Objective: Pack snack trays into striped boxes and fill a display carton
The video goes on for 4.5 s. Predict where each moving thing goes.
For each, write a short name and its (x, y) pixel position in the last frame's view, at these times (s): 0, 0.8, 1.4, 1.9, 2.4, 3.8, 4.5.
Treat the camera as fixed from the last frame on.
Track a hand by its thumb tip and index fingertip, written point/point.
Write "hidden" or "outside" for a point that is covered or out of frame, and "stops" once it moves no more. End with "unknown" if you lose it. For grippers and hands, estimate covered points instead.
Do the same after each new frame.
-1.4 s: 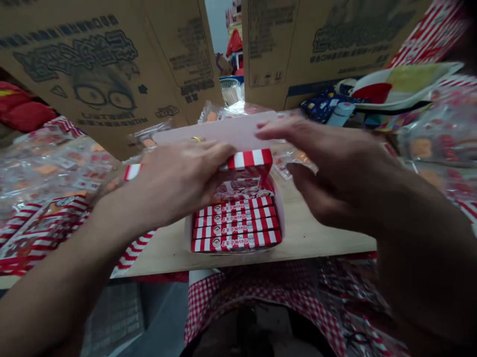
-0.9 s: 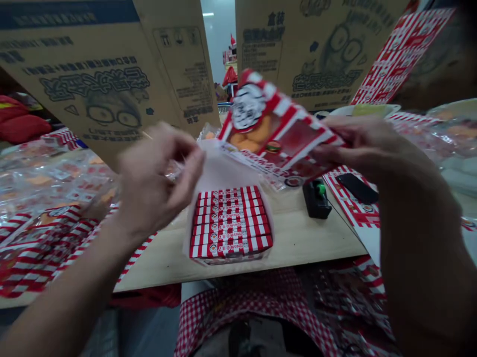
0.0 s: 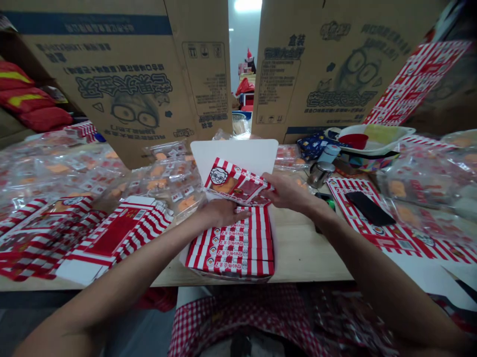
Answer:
striped snack box: (238, 184) (227, 191) (226, 194) (226, 193) (231, 195) (242, 191) (241, 194)
left hand: (248, 213)/(241, 207) (212, 219)/(213, 213) (211, 218)/(211, 218) (200, 211)/(198, 196) (209, 212)/(213, 200) (222, 200)/(226, 185) (224, 207)/(225, 206)
right hand: (264, 191)/(261, 189) (225, 191)/(205, 171) (229, 193)/(203, 178) (225, 196)/(208, 182) (214, 195)/(215, 197) (270, 201)/(258, 183) (266, 207)/(255, 190)

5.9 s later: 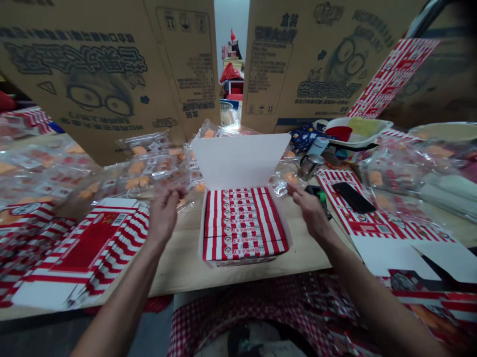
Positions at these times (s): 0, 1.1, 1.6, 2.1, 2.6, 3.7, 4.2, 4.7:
red-and-white striped display carton: (243, 224) (244, 218) (241, 219) (240, 218) (242, 218) (247, 207) stops
left hand: (185, 193)/(192, 189) (211, 214)/(218, 208) (227, 247)/(231, 224) (229, 245)/(229, 224) (217, 248)/(224, 238) (247, 231)/(256, 226) (251, 226)/(260, 223) (264, 221)/(265, 220)
right hand: (289, 195)/(281, 184) (266, 198)/(258, 188) (267, 251)/(256, 225) (268, 239)/(256, 219) (275, 240)/(258, 225) (325, 213)/(323, 208) (323, 210)/(323, 211) (327, 208)/(330, 208)

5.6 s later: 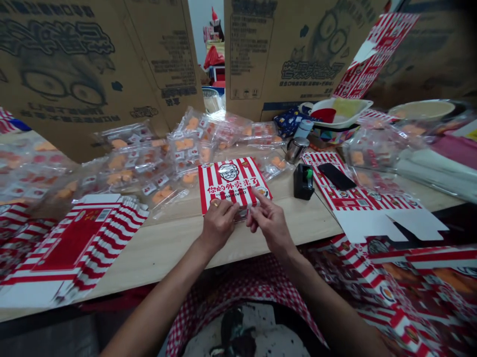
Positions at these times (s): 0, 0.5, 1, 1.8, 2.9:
red-and-white striped display carton: (233, 188) (234, 189) (235, 188) (232, 192) (476, 225)
left hand: (234, 209)/(241, 207) (235, 210)/(243, 202) (243, 204)/(242, 208) (203, 194)/(212, 195) (383, 210)/(379, 163)
right hand: (248, 207)/(248, 189) (241, 203)/(250, 186) (243, 218)/(256, 192) (262, 180)/(250, 182) outside

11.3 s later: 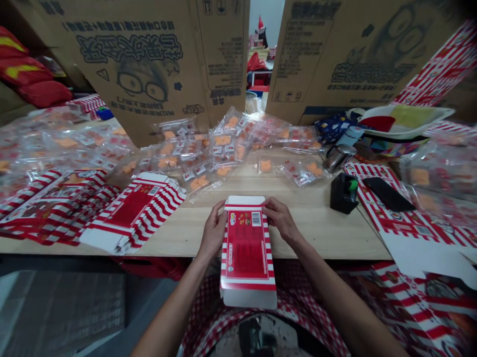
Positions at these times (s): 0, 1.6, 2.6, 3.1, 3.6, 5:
red striped snack box with barcode: (247, 250) (265, 283) (268, 212) (276, 213) (278, 212) (244, 201)
left hand: (231, 211)/(228, 204) (246, 225)/(249, 225) (256, 212)/(262, 197) (269, 217)/(277, 205) (270, 217)/(278, 210) (233, 190)/(229, 188)
right hand: (262, 209)/(264, 211) (272, 227)/(279, 231) (354, 190)/(352, 194) (358, 195)/(361, 197) (358, 215)/(366, 217) (268, 223)/(279, 189)

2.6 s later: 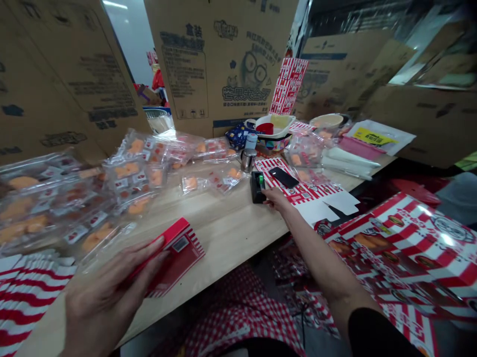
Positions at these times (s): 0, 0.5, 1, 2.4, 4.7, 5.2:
red striped snack box with barcode: (171, 258) (184, 253) (185, 250) (145, 255) (172, 328) (176, 323)
clear-wrapped snack tray: (226, 178) (226, 178) (226, 178) (226, 178) (199, 229) (191, 234)
left hand: (156, 266)/(157, 245) (177, 261)/(182, 244) (179, 261)/(183, 250) (123, 249)/(118, 248) (153, 266)/(153, 247) (163, 261)/(162, 244)
right hand: (262, 188)/(263, 191) (265, 191)/(268, 192) (269, 207)/(274, 207) (183, 264)/(191, 219) (223, 223)/(207, 220) (202, 219)/(206, 215)

